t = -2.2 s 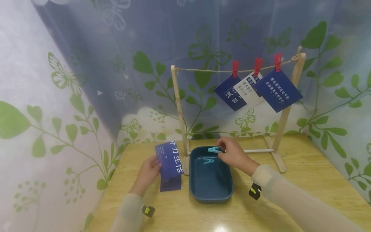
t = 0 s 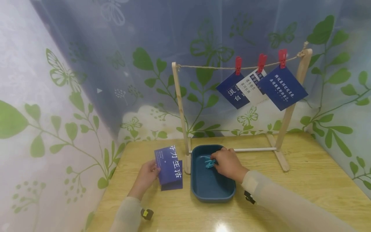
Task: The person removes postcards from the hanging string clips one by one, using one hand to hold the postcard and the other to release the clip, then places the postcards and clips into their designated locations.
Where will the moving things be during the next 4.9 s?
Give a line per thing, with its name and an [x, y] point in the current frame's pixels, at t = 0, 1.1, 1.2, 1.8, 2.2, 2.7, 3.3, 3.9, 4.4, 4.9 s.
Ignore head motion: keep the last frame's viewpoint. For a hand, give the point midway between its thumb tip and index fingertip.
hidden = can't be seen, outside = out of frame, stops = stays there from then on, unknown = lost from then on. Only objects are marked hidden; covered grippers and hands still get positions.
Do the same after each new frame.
right hand: [212, 160] [217, 164] [217, 163] [213, 164] [211, 163] [211, 163] [218, 153] [227, 153] [234, 156] [236, 159]

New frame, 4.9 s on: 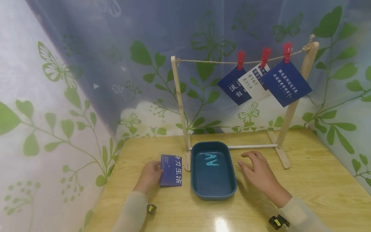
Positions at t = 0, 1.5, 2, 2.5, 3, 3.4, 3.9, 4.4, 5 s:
left hand: [163, 164] [163, 164] [170, 161] [184, 161] [187, 159] [188, 157] [198, 146] [212, 121] [218, 101]
right hand: [237, 156] [239, 161] [241, 162] [245, 164] [248, 164] [248, 163] [247, 152] [245, 121] [244, 89]

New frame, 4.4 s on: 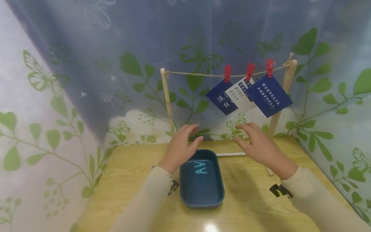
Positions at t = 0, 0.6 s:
left hand: [201, 131] [207, 112]
right hand: [232, 131] [231, 101]

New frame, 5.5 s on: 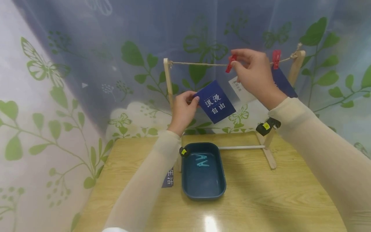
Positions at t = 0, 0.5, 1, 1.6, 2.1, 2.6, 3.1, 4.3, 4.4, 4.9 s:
blue postcard reading 浪漫自由: [215, 102] [212, 104] [207, 112] [196, 121] [193, 125] [187, 131] [182, 137] [171, 149] [169, 151] [166, 155]
red clothespin: [231, 64] [226, 72] [224, 86] [222, 98] [221, 103] [219, 109] [217, 114] [216, 128] [216, 131] [213, 141]
left hand: [199, 98] [197, 99] [192, 104] [182, 112] [179, 115] [174, 119] [170, 123] [161, 133] [160, 135] [158, 139]
right hand: [229, 59] [225, 67] [222, 81] [220, 94] [219, 99] [216, 105] [215, 109] [214, 124] [213, 127] [209, 137]

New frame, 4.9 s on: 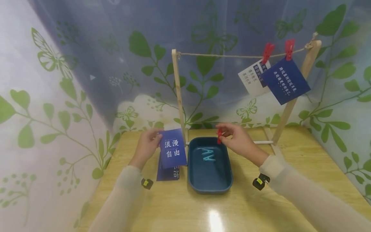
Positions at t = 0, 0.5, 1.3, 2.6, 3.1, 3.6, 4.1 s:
blue postcard reading 浪漫自由: [173, 148] [169, 150] [167, 158] [165, 160] stops
red clothespin: [220, 135] [219, 140] [218, 143] [211, 157] [208, 163] stops
left hand: [164, 132] [162, 134] [161, 141] [159, 142] stops
right hand: [216, 131] [215, 135] [215, 138] [205, 148] [201, 154] [199, 156] [199, 156]

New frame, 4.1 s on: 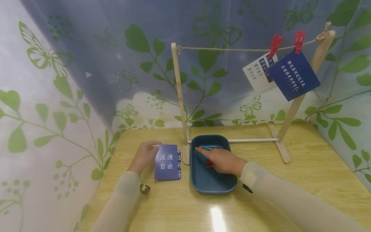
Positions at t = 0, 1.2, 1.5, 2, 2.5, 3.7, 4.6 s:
left hand: [161, 143] [163, 146] [164, 146] [163, 147] [163, 146] [175, 147] [181, 139]
right hand: [201, 155] [207, 150] [206, 151] [207, 151] [207, 152] [214, 152] [222, 148]

